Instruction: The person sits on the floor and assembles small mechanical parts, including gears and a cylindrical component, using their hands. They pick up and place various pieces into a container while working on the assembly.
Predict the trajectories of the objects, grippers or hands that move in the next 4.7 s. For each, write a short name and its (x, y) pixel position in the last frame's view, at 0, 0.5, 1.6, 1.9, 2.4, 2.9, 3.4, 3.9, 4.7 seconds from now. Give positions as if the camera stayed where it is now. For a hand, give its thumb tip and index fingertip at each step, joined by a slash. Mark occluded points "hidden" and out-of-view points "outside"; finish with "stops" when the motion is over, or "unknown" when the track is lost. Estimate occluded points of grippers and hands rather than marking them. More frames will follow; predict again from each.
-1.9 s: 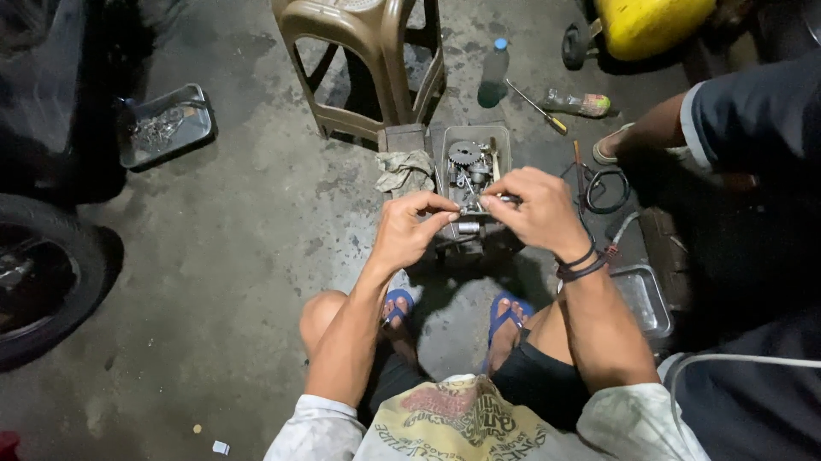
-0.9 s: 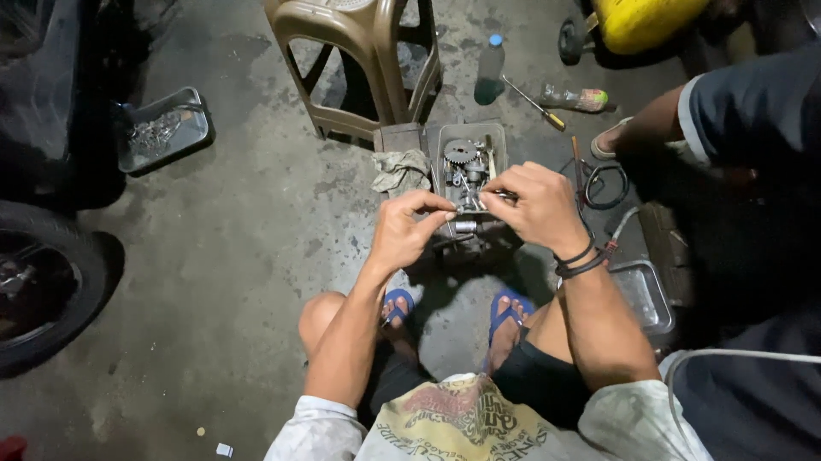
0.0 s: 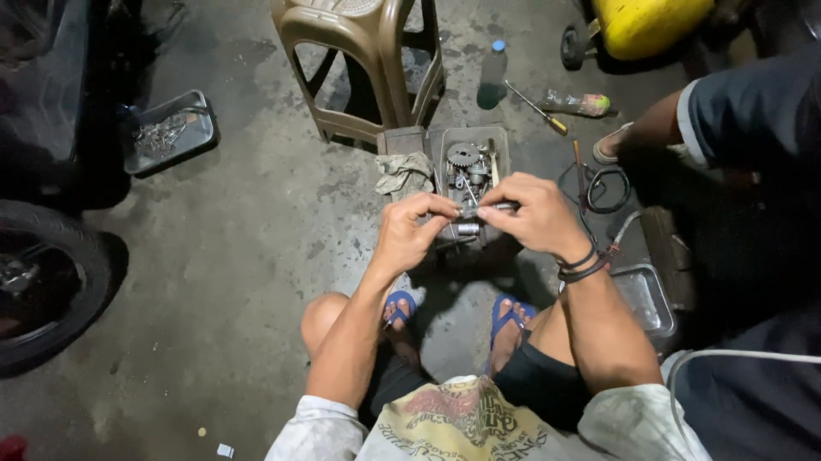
left hand: (454, 216)/(457, 211) (454, 214)/(458, 209) (456, 214)/(457, 213) (455, 215)/(457, 213) (450, 205)/(449, 193) (450, 201)/(448, 190) (448, 205)/(448, 194) stops
right hand: (480, 208)/(481, 204) (482, 207)/(484, 202) (488, 195)/(488, 192) (489, 194)/(490, 190) (475, 204)/(474, 198) (479, 199)/(474, 197) (476, 208)/(478, 207) stops

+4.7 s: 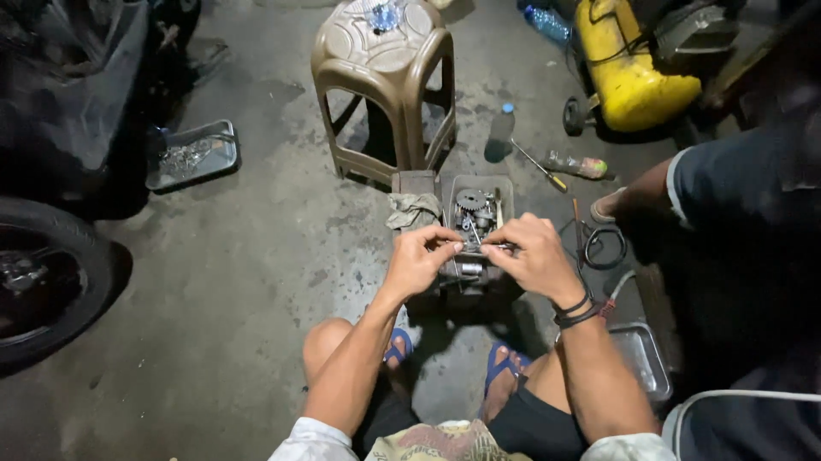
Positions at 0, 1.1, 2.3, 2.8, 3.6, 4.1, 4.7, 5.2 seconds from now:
left hand: (461, 243)/(462, 234) (459, 253)/(460, 242) stops

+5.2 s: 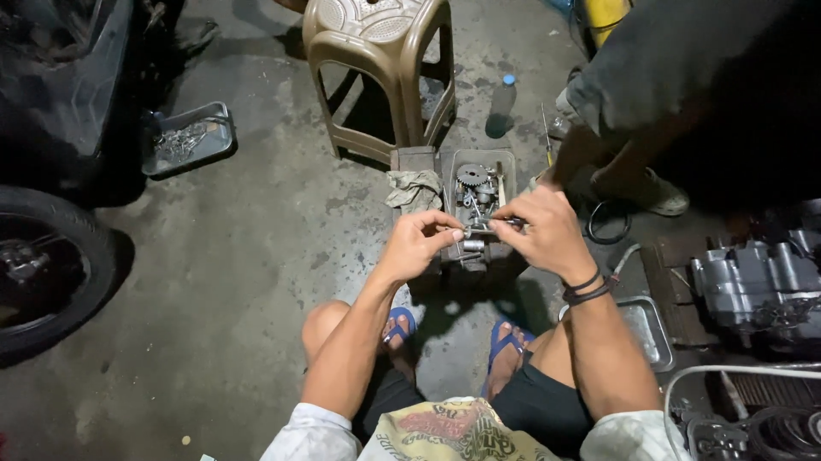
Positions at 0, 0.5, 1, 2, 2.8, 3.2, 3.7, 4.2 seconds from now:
small metal part with thin bent wire: (464, 232) (463, 230) (462, 231) (464, 230) (461, 223) (455, 212) (441, 210) (448, 217)
left hand: (461, 233)/(461, 222) (460, 229)/(460, 220) (461, 229)/(459, 220) (462, 229)/(462, 220) (463, 224)/(463, 214) (455, 214)/(454, 205) (438, 213)/(438, 205) (447, 220)/(446, 206)
right hand: (494, 221)/(497, 218) (489, 223)/(489, 220) (489, 225)/(489, 223) (487, 227)/(486, 223) (495, 211)/(494, 204) (498, 207)/(500, 201) (495, 212)/(496, 204) (493, 215)/(499, 196)

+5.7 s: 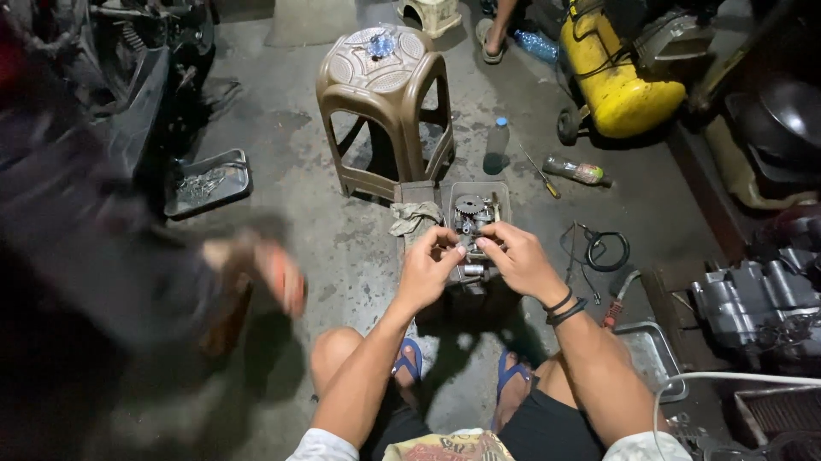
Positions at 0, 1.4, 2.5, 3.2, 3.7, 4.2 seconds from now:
small metal part with thin bent wire: (460, 246) (456, 241) (454, 243) (459, 245) (466, 231) (470, 216)
slim metal rod tool: (490, 239) (482, 244) (479, 235) hidden hidden (517, 218)
left hand: (461, 249)/(457, 241) (456, 244)/(449, 232) (455, 245)/(446, 240) (460, 245)/(453, 240) (467, 234)/(461, 223) (469, 221)/(469, 208)
right hand: (481, 240)/(478, 235) (480, 242)/(471, 242) (478, 241)/(478, 236) (554, 329)/(548, 330) (638, 218)/(618, 212) (511, 222)/(513, 215)

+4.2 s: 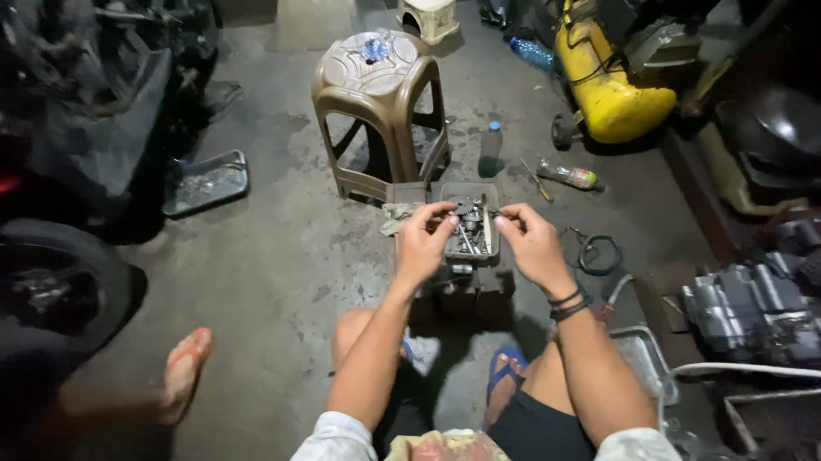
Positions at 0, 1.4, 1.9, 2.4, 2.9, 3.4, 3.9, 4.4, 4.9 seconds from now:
small metal part with thin bent wire: (455, 213) (429, 201) (448, 204) (451, 204) (456, 208) (460, 213) (456, 212) stops
slim metal rod tool: (503, 215) (466, 200) (491, 196) (490, 189) (482, 195) (481, 200) (478, 206) stops
left hand: (454, 218)/(454, 205) (427, 205)/(423, 189) (447, 208)/(443, 195) (451, 208)/(447, 194) (456, 213)/(455, 200) (461, 219)/(457, 206) (455, 218)/(456, 206) stops
right hand: (497, 219)/(499, 213) (469, 199)/(461, 200) (491, 197)/(494, 196) (486, 192)/(488, 187) (476, 201)/(478, 197) (482, 202)/(486, 201) (473, 209)/(478, 204) stops

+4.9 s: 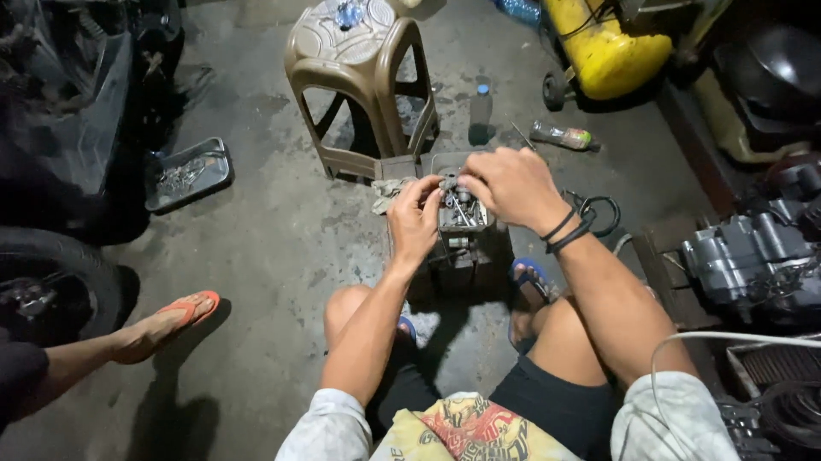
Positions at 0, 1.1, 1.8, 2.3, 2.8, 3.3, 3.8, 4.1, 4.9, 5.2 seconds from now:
slim metal rod tool: (463, 175) (479, 167) (474, 168) (475, 168) (478, 167) (476, 169) (473, 165) (469, 166) (451, 178) (459, 172)
left hand: (440, 189)/(441, 177) (448, 192)/(444, 181) (446, 194)/(428, 187) (446, 193)/(429, 189) (446, 192)/(430, 189) (445, 193)/(431, 188) (441, 188)/(423, 184) (438, 190)/(420, 185) stops
right hand: (465, 179)/(473, 175) (477, 168)/(486, 167) (473, 168)/(484, 170) (471, 170)/(483, 168) (478, 165)/(489, 167) (475, 169)/(484, 166) (476, 166)/(485, 164) (469, 167)/(479, 166) (453, 176)/(460, 173) (462, 171)/(469, 170)

